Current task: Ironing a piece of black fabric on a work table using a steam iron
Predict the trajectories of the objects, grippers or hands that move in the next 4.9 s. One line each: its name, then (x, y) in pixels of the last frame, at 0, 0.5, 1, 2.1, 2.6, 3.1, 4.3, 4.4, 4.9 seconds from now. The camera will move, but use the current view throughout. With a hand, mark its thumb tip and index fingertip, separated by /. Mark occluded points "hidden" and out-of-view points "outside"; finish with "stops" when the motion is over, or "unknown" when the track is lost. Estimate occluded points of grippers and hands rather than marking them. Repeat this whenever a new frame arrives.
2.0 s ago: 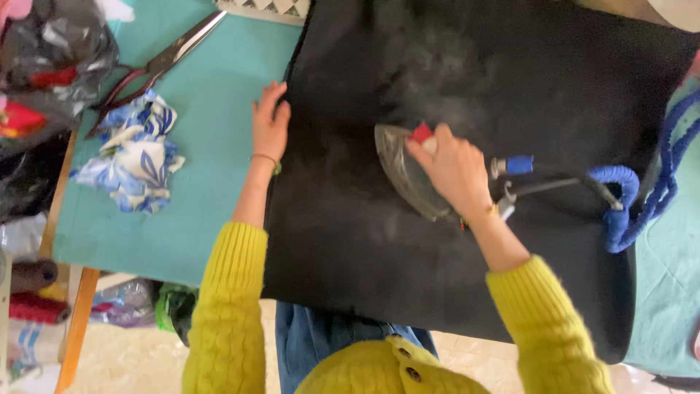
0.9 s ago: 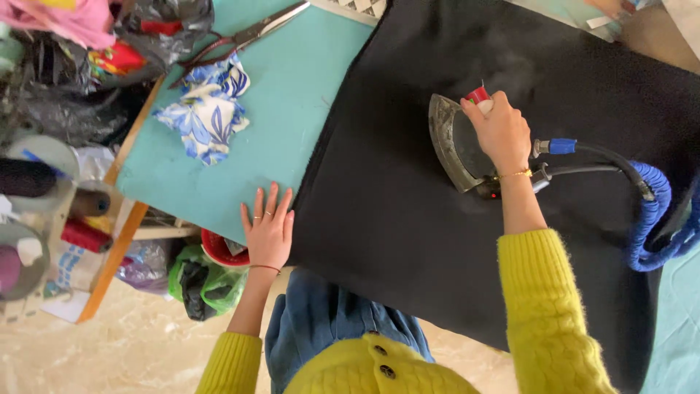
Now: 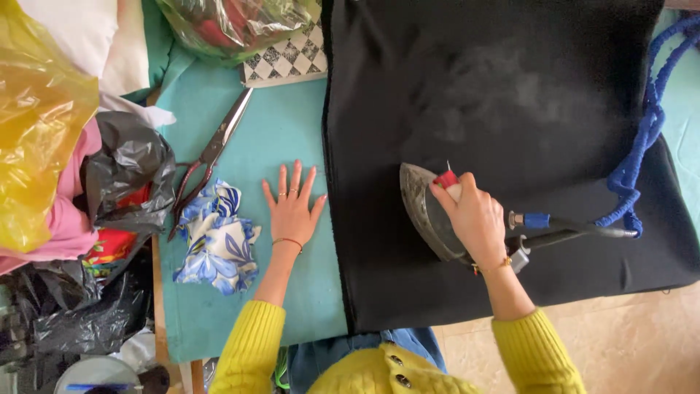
steam iron with red button: (446, 216) (440, 146) (439, 142) (437, 141) (434, 141) (436, 139) (431, 138) (430, 139) (417, 197)
large tailor scissors: (211, 153) (211, 153) (174, 177) hidden (169, 228) stops
green plastic bag of clothes: (241, 24) (241, 24) (241, 24) hidden hidden (92, 150) stops
black and white checkered notebook: (287, 57) (287, 57) (287, 57) (287, 57) (287, 57) (287, 57) (188, 18) (189, 13) (182, 16)
left hand: (325, 196)/(315, 169) (280, 155)/(270, 135) (204, 169)/(186, 169) unknown
right hand: (433, 188)/(460, 193) (433, 103)/(459, 113) (431, 104)/(459, 112) (431, 105)/(459, 117) (427, 103)/(455, 112) (429, 103)/(457, 112) (421, 105)/(450, 117) (422, 106)/(451, 117) (404, 187)/(429, 184)

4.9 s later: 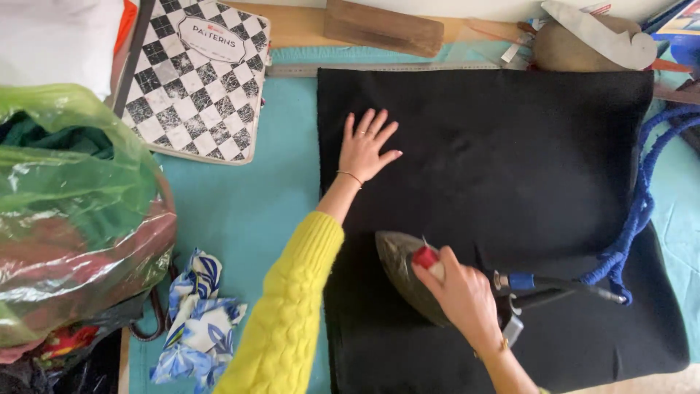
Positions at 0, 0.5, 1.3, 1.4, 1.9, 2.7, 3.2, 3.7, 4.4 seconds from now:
steam iron with red button: (430, 280) (430, 267) (428, 296) (431, 299) (455, 260) stops
left hand: (400, 151)/(396, 122) (336, 106)/(310, 85) (328, 100)/(317, 91) (328, 100)/(317, 90) (350, 97)/(340, 104) (340, 130)/(330, 127) (350, 119)/(338, 114) (342, 89)/(328, 69) (346, 117)/(341, 92)
right hand: (417, 268)/(443, 267) (421, 257)/(450, 258) (415, 299)/(440, 285) (422, 303)/(450, 292) (450, 249)/(480, 258) (453, 249)/(481, 250) stops

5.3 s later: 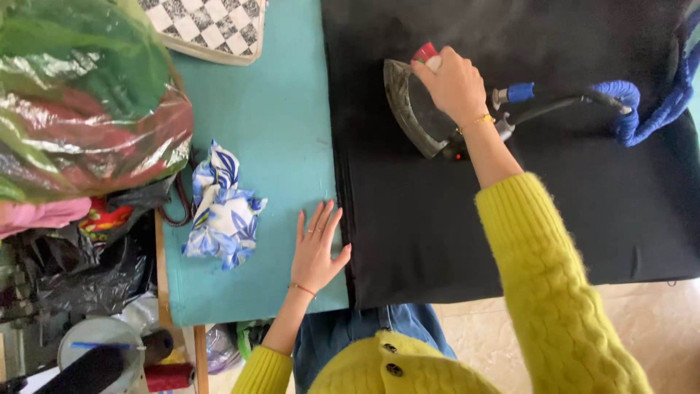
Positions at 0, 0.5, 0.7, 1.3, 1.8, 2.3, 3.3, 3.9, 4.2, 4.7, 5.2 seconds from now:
steam iron with red button: (429, 107) (414, 226) (409, 217) (388, 149) (393, 224) (392, 224) (370, 146) (382, 234) (380, 236) (385, 241) (398, 268)
left hand: (350, 245)/(343, 210) (363, 274)/(355, 256) (363, 273)/(354, 258) (359, 269)/(351, 258) (355, 264)/(348, 258) (349, 262)/(343, 259) (341, 259)/(340, 260) (338, 258)/(337, 261) (336, 258)/(334, 262) (328, 253)/(327, 258) (324, 250)/(324, 255)
right hand: (412, 70)/(437, 73) (397, 209)/(424, 205) (391, 196)/(418, 193) (364, 113)/(395, 115) (375, 203)/(403, 203) (375, 209)/(403, 204) (345, 116)/(375, 116) (364, 220)/(392, 213) (363, 223)/(391, 212) (367, 234)/(392, 221) (383, 276)/(403, 257)

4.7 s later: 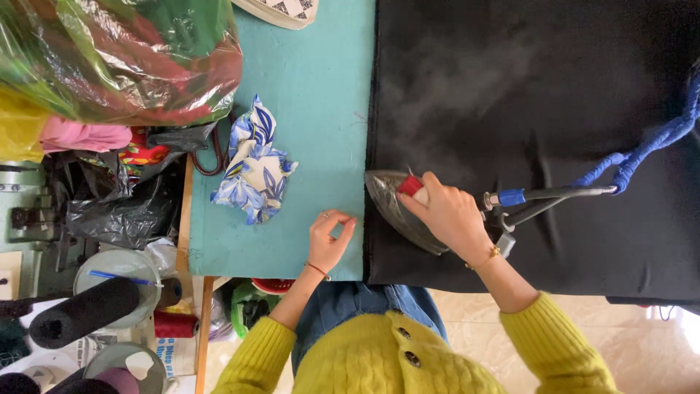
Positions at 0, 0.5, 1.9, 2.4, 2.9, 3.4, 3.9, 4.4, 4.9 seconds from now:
steam iron with red button: (417, 211) (426, 239) (424, 180) (419, 172) (462, 246) (575, 149) (567, 170) (570, 224) (557, 139)
left hand: (354, 219)/(353, 224) (350, 216)/(350, 222) (370, 228)/(367, 222) (368, 223)/(365, 221) (374, 224)/(361, 211) (398, 265)/(387, 236) (432, 234)/(416, 206) (413, 229)/(391, 205) (411, 229)/(386, 206)
right hand: (401, 201)/(426, 193) (410, 244)/(432, 229) (405, 168)/(431, 157) (401, 161)/(426, 148) (446, 247)/(464, 224) (564, 130)/(581, 118) (557, 165)/(577, 149) (556, 228)/(579, 213) (542, 111)/(574, 109)

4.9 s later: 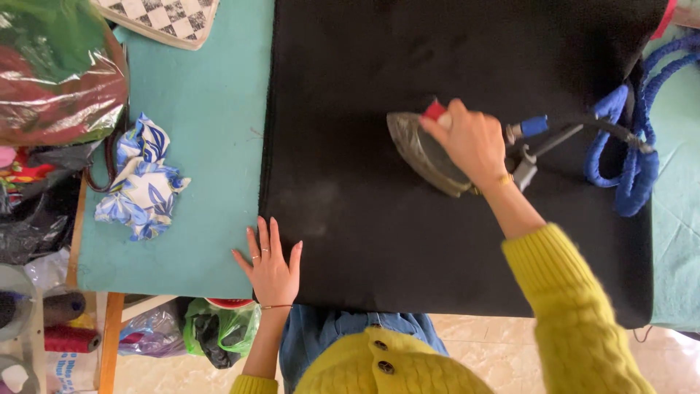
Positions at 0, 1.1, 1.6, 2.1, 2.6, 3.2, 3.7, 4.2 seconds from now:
steam iron with red button: (440, 153) (435, 163) (430, 135) (432, 98) (429, 111) (370, 180) (334, 97) (317, 50)
right hand: (422, 125)/(455, 124) (411, 142)/(432, 137) (405, 105)/(432, 106) (411, 59)/(441, 65) (417, 68)/(452, 73) (360, 175)/(386, 163) (316, 75)/(343, 67) (291, 8)/(324, 17)

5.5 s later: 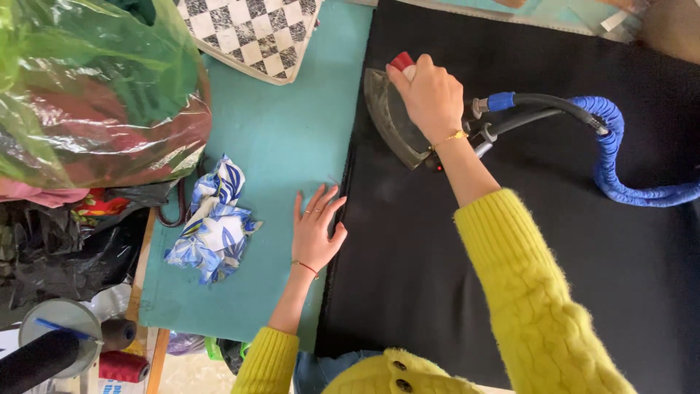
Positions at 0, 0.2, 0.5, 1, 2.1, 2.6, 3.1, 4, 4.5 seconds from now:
steam iron with red button: (406, 116) (406, 114) (403, 157) (403, 226) (420, 102) (414, 151) (454, 215) (503, 110) (491, 170)
left hand: (337, 221)/(345, 200) (337, 221)/(345, 201) (338, 225)/(345, 196) (334, 218)/(335, 192) (346, 215)/(339, 199) (349, 216)/(341, 200) (355, 222)/(346, 201) (457, 297)/(469, 257) (442, 319)/(455, 283)
right hand: (390, 71)/(419, 84) (385, 74)/(418, 83) (384, 128)/(415, 127) (386, 216)/(413, 214) (406, 58)/(434, 66) (397, 125)/(428, 122) (440, 204)/(468, 188) (489, 69)/(524, 78) (478, 142)/(511, 144)

